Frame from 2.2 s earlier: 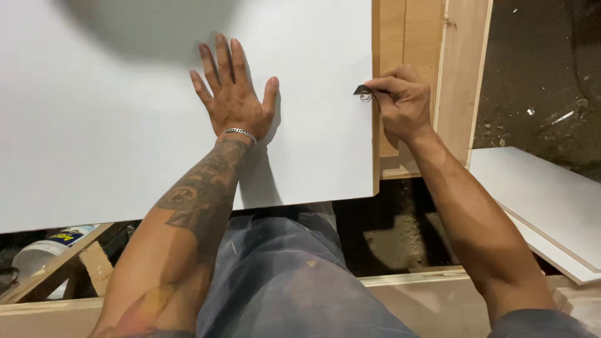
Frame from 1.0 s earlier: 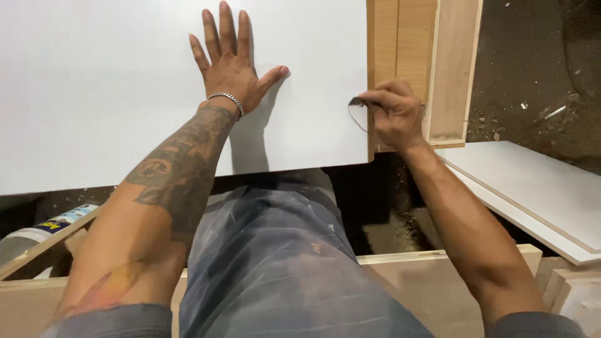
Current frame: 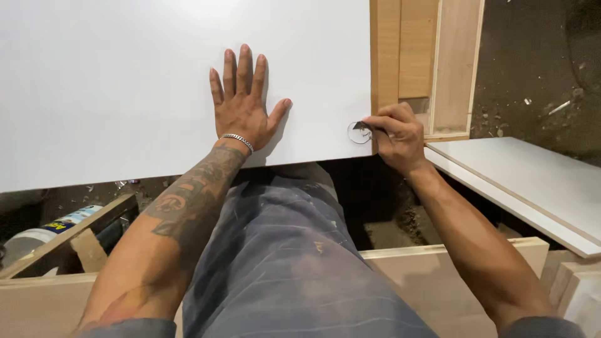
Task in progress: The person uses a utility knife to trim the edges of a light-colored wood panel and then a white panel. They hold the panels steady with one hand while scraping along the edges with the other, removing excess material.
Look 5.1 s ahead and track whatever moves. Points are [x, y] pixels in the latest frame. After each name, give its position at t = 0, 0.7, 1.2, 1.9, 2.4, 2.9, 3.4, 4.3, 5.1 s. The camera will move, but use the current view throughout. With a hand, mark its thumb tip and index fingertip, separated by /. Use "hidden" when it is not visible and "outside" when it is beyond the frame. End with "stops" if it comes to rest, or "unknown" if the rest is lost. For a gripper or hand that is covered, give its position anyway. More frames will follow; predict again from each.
utility knife blade: [363, 125] [368, 150] [417, 194] [389, 134] [473, 130] [465, 81] [474, 71] [470, 94] [486, 146]
large white panel with wood edge: [164, 64] [164, 64] [164, 64] [154, 41] [225, 41] [248, 64] stops
left hand: [288, 99]/[262, 53] [289, 99]/[263, 54] [359, 240]/[362, 219] [84, 149]/[106, 178] [181, 159]/[186, 184] [328, 95]/[288, 85] [340, 88]/[297, 78] [345, 85]/[300, 74] [344, 85]/[300, 72]
right hand: [373, 122]/[365, 120] [380, 149]/[373, 146] [425, 195]/[428, 196] [368, 129]/[370, 138] [457, 131]/[458, 141] [475, 80]/[471, 81] [479, 70]/[477, 67] [480, 88]/[476, 87] [494, 140]/[492, 136]

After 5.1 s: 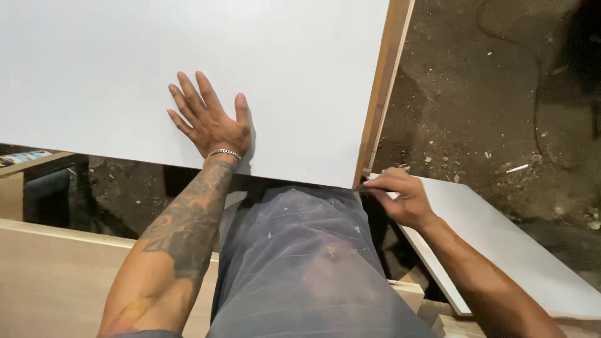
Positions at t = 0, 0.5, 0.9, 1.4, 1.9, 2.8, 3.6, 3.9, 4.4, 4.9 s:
utility knife blade: [362, 188] [437, 150] [417, 12] outside outside outside [457, 22] outside outside outside
left hand: [242, 95]/[200, 73] [370, 199]/[388, 173] [298, 16]/outside [297, 20]/outside [296, 17]/outside [296, 13]/outside [295, 19]/outside stops
right hand: [371, 183]/[367, 179] [435, 150]/[435, 144] [426, 19]/[420, 8] outside outside outside [447, 15]/[442, 10] outside outside outside

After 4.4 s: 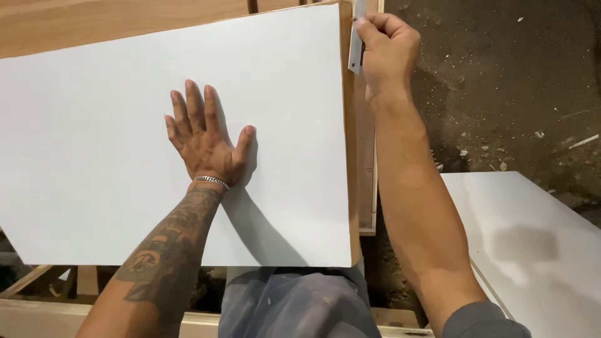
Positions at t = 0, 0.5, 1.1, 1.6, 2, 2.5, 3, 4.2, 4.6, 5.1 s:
utility knife blade: [357, 39] [357, 11] [357, 7] [356, 7] [353, 2] [347, 1] [345, 3] [343, 58] [347, 95] [355, 150]
right hand: [360, 21]/[356, 22] [356, 17]/[360, 3] [358, 16]/outside [360, 13]/outside [358, 11]/outside [355, 7]/outside [351, 2]/outside [353, 54]/[347, 57] [357, 89]/[351, 92] [361, 145]/[357, 149]

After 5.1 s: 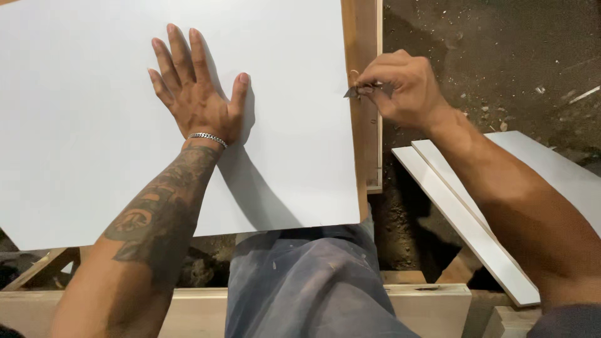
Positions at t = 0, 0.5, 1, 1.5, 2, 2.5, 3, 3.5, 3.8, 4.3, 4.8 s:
utility knife blade: [356, 91] [360, 153] [364, 193] [367, 220] [365, 218] [369, 216] [368, 210] [363, 219] [364, 220] [410, 228] [382, 208]
left hand: [244, 74]/[190, 29] [266, 83]/[196, 31] [266, 82]/[196, 35] [262, 80]/[194, 39] [261, 81]/[198, 45] [262, 79]/[199, 46] [261, 79]/[198, 44] [259, 80]/[201, 45] [260, 81]/[200, 48] [258, 80]/[199, 47] [260, 78]/[192, 39]
right hand: [362, 86]/[358, 89] [367, 145]/[364, 147] [371, 186]/[366, 189] [372, 214]/[369, 216] [373, 213]/[368, 215] [372, 216]/[370, 214] [372, 213]/[371, 210] [369, 215]/[366, 215] [369, 216]/[366, 217] [417, 228]/[416, 229] [388, 211]/[384, 203]

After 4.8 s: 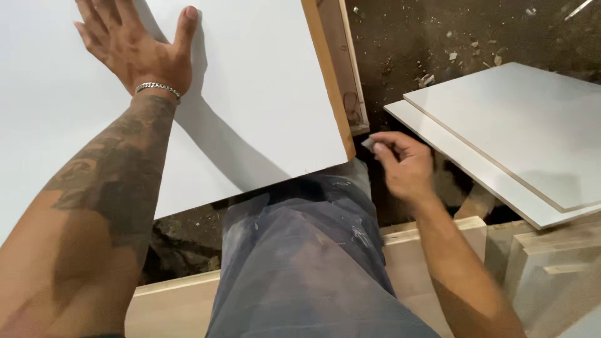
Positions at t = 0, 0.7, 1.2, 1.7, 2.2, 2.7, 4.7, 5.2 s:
utility knife blade: [369, 145] [359, 144] [356, 144] [357, 148] [356, 150] [368, 158] [319, 106] [319, 100]
right hand: [377, 146]/[370, 139] [365, 147]/[362, 141] [365, 142]/[360, 139] [363, 145]/[358, 144] [363, 155]/[360, 148] [374, 160]/[372, 154] [334, 94]/[321, 97] [335, 99]/[323, 101]

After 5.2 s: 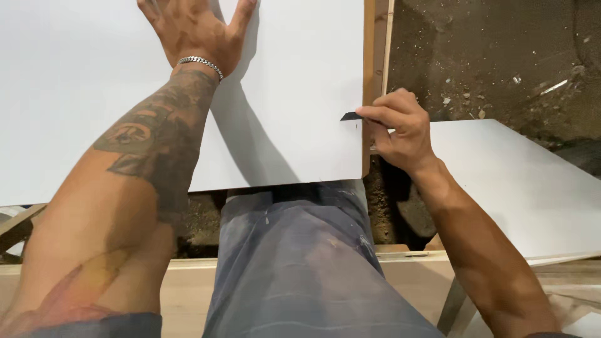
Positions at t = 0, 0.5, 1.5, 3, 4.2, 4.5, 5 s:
utility knife blade: [353, 115] [355, 152] [425, 143] [413, 6] outside outside [363, 25]
right hand: [368, 118]/[358, 117] [373, 148]/[361, 147] [430, 154]/[431, 147] [418, 6]/[414, 3] outside outside [365, 10]/[358, 9]

